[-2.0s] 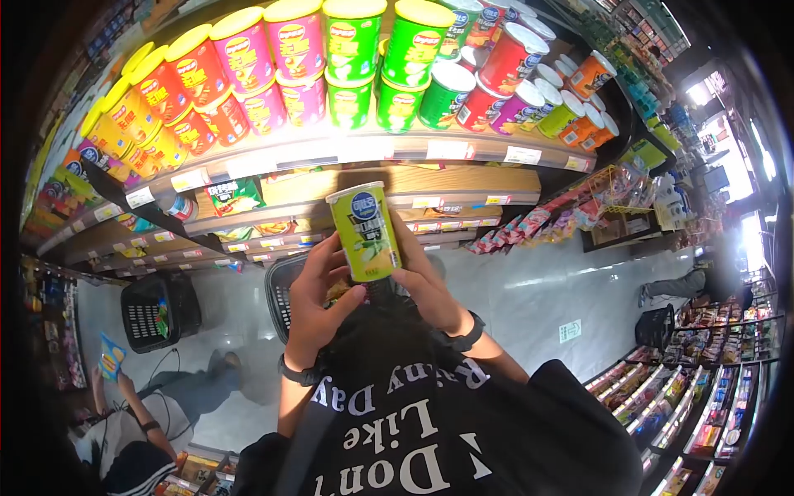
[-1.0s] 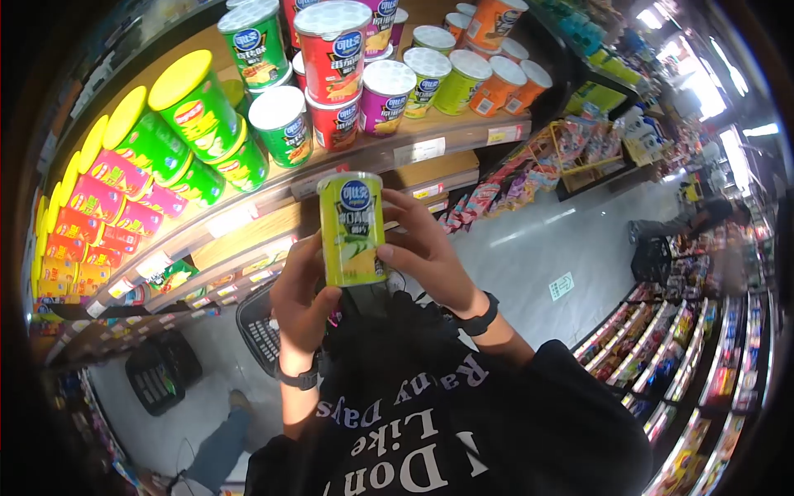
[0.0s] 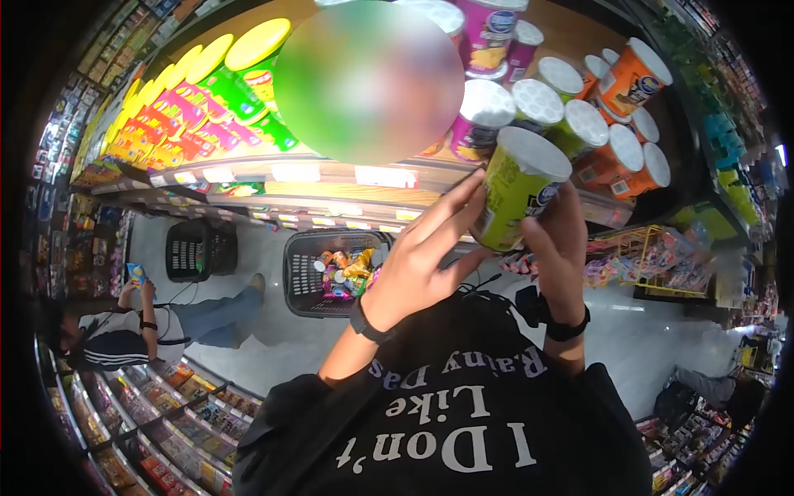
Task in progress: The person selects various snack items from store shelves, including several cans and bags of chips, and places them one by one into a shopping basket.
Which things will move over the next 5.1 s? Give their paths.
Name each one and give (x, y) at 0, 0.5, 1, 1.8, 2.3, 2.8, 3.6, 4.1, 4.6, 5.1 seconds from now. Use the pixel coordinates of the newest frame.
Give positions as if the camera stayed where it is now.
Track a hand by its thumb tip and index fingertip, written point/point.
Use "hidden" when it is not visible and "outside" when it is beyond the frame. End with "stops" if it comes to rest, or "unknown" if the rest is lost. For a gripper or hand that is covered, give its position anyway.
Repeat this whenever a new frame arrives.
lime-green chip can: (517, 190) (566, 75) (556, 68) stops
lime-green chip can: hidden hidden hidden (277, 280) (323, 279) (295, 278) (259, 287) (417, 263) (509, 230) (627, 122)
left hand: (483, 254)/(487, 200) (517, 216)/(531, 161) (457, 220)/(456, 178) (296, 307)/(297, 303) (320, 307)/(314, 305) (304, 301)/(297, 303) (257, 305)/(288, 283) (368, 284)/(417, 257) (464, 246)/(477, 220) (601, 185)/(610, 120)
right hand: (520, 223)/(543, 164) (546, 106)/(603, 66) (536, 97)/(602, 71) (308, 282)/(301, 274) (339, 283)/(329, 272) (311, 275)/(309, 267) (269, 299)/(274, 239) (424, 296)/(409, 226) (491, 287)/(536, 183) (619, 149)/(656, 119)

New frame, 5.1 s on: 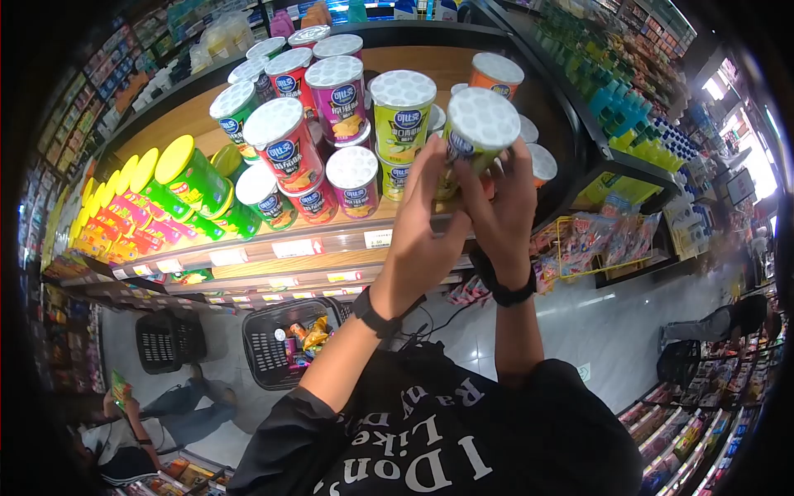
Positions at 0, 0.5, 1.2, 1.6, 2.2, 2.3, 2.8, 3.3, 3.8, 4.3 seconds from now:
lime-green chip can: (471, 139) (458, 113) stops
orange chip can: (280, 336) (280, 336) (280, 336) (280, 336) (280, 336) (280, 336) (265, 346) (219, 368) (308, 330) (415, 266)
left hand: (454, 205)/(443, 146) (454, 207)/(443, 155) (274, 375)/(274, 370) (257, 375)/(259, 372) (300, 370)/(295, 372) (302, 370)/(298, 372) (294, 373)/(294, 375) (234, 380)/(229, 350) (324, 361)/(295, 302) (405, 303)/(374, 239)
right hand: (459, 167)/(495, 123) (449, 137)/(471, 105) (296, 317)/(295, 314) (252, 348)/(250, 343) (288, 342)/(281, 330) (289, 343)/(286, 328) (269, 345)/(271, 340) (227, 352)/(230, 344) (333, 351)/(336, 285) (438, 313)/(449, 231)

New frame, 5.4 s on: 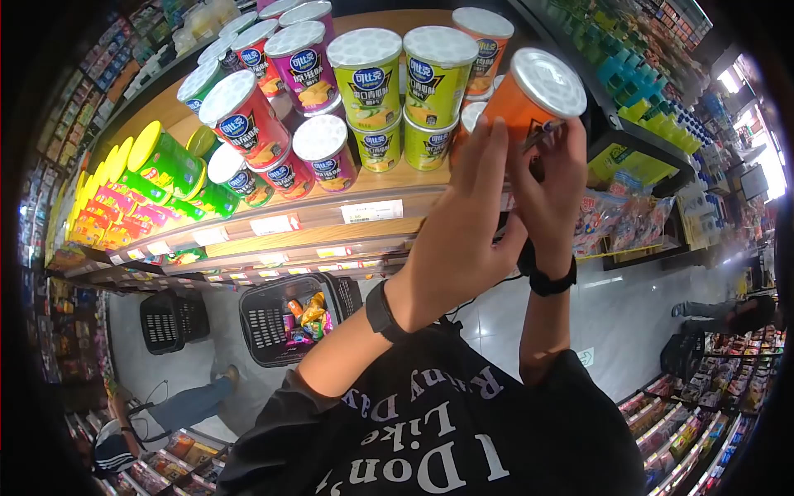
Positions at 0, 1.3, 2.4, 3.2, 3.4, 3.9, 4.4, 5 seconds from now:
orange chip can: (528, 105) (501, 95) stops
orange chip can: (295, 308) (295, 308) (294, 309) (246, 333) (220, 340) (223, 348) (354, 282) (574, 119)
left hand: (517, 215)/(494, 123) (232, 375)/(234, 368) (288, 348)/(282, 348) (246, 349)/(240, 345) (213, 358)/(202, 344) (212, 375)/(195, 345) (326, 326)/(310, 280) (568, 189)/(553, 141)
right hand: (505, 142)/(546, 101) (257, 305)/(249, 299) (298, 312)/(295, 315) (244, 344)/(242, 328) (217, 333)/(221, 334) (214, 350)/(211, 329) (326, 339)/(346, 254) (554, 144)/(604, 114)

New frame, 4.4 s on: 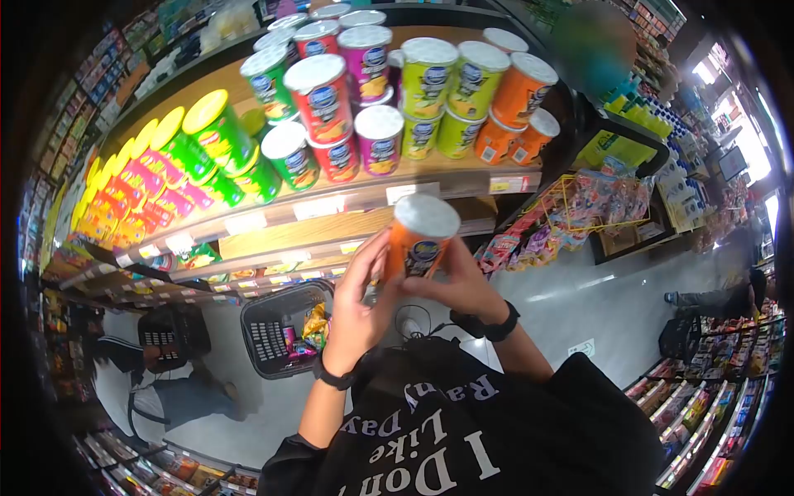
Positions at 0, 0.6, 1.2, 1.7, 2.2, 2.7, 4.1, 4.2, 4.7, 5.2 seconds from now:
orange chip can: (418, 241) (577, 110) (556, 109) stops
dark green chip can: (321, 341) (321, 341) (321, 341) (321, 341) (321, 341) (317, 343) (215, 302) (206, 282) (241, 239) (281, 198)
left hand: (397, 280)/(387, 234) (578, 157)/(562, 126) (539, 210)/(536, 191) (261, 374)/(262, 368) (239, 392)/(243, 389) (296, 362)/(297, 363) (128, 310)/(131, 289) (115, 290)/(122, 267) (146, 235)/(153, 208) (198, 236)/(198, 194)
right hand: (402, 288)/(414, 213) (564, 127)/(595, 106) (542, 120)/(571, 105) (332, 257)/(327, 257) (249, 343)/(245, 342) (300, 343)/(299, 338) (155, 351)/(149, 280) (142, 339)/(144, 260) (171, 288)/(186, 207) (207, 253)/(228, 173)

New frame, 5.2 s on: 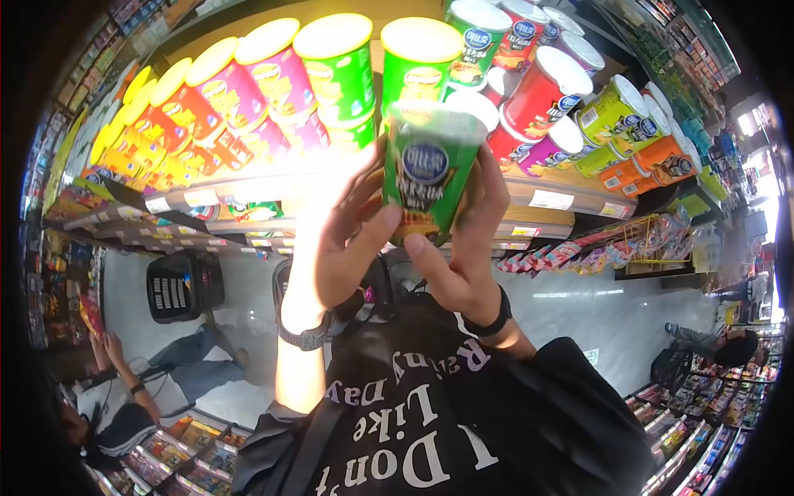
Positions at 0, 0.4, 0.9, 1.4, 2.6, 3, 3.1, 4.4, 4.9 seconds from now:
dark green chip can: (431, 171) (487, 148) (481, 98) (480, 83) hidden hidden hidden hidden (484, 81)
purple chip can: (317, 300) (317, 300) (317, 300) (317, 300) (317, 300) (317, 300) (317, 300) (303, 314) (267, 347)
left hand: (394, 212)/(384, 146) (458, 187)/(453, 125) (484, 179)/(470, 113) (483, 180)/(467, 119) (300, 329)/(292, 326) (335, 345)/(332, 344) (340, 345)/(335, 344) (313, 332)/(298, 333) (270, 355)/(262, 334)
right hand: (405, 239)/(478, 143) (477, 179)/(531, 132) (492, 150)/(517, 118) (476, 168)/(484, 130) (313, 310)/(307, 302) (319, 304)/(318, 296) (320, 299)/(321, 292) (306, 312)/(300, 301) (250, 309)/(248, 312)

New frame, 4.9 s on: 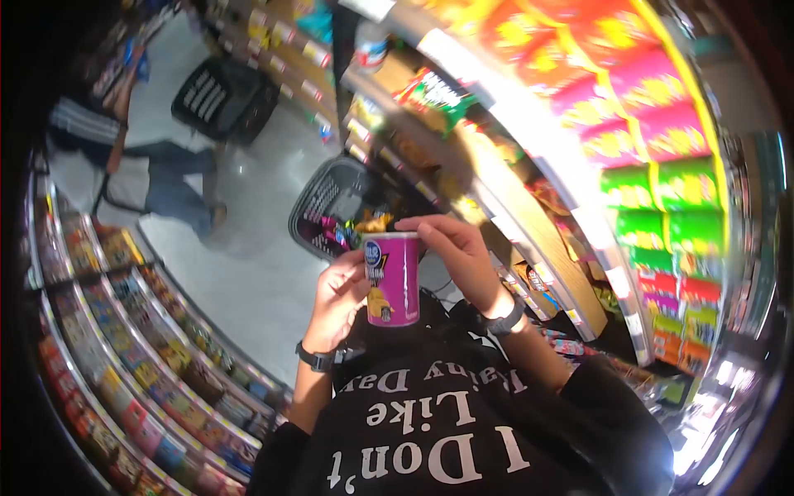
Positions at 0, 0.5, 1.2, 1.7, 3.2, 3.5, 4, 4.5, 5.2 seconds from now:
purple chip can: (392, 279) (534, 328) (603, 328) (642, 307) (698, 314) (697, 308) (674, 305) hidden hidden
left hand: (367, 281)/(368, 248) (511, 328)/(518, 274) (593, 326)/(608, 292) (636, 325)/(657, 276) (660, 339)/(683, 318) (653, 328)/(662, 330) (508, 266)/(520, 266) (314, 330)/(316, 326) (334, 292)/(335, 290)
right hand: (424, 227)/(403, 221) (595, 289)/(572, 265) (648, 308)/(640, 283) (647, 328)/(652, 291) (683, 314)/(701, 335) (683, 310)/(697, 326) (666, 326)/(674, 332) (477, 263)/(478, 254) (388, 253)/(371, 250)

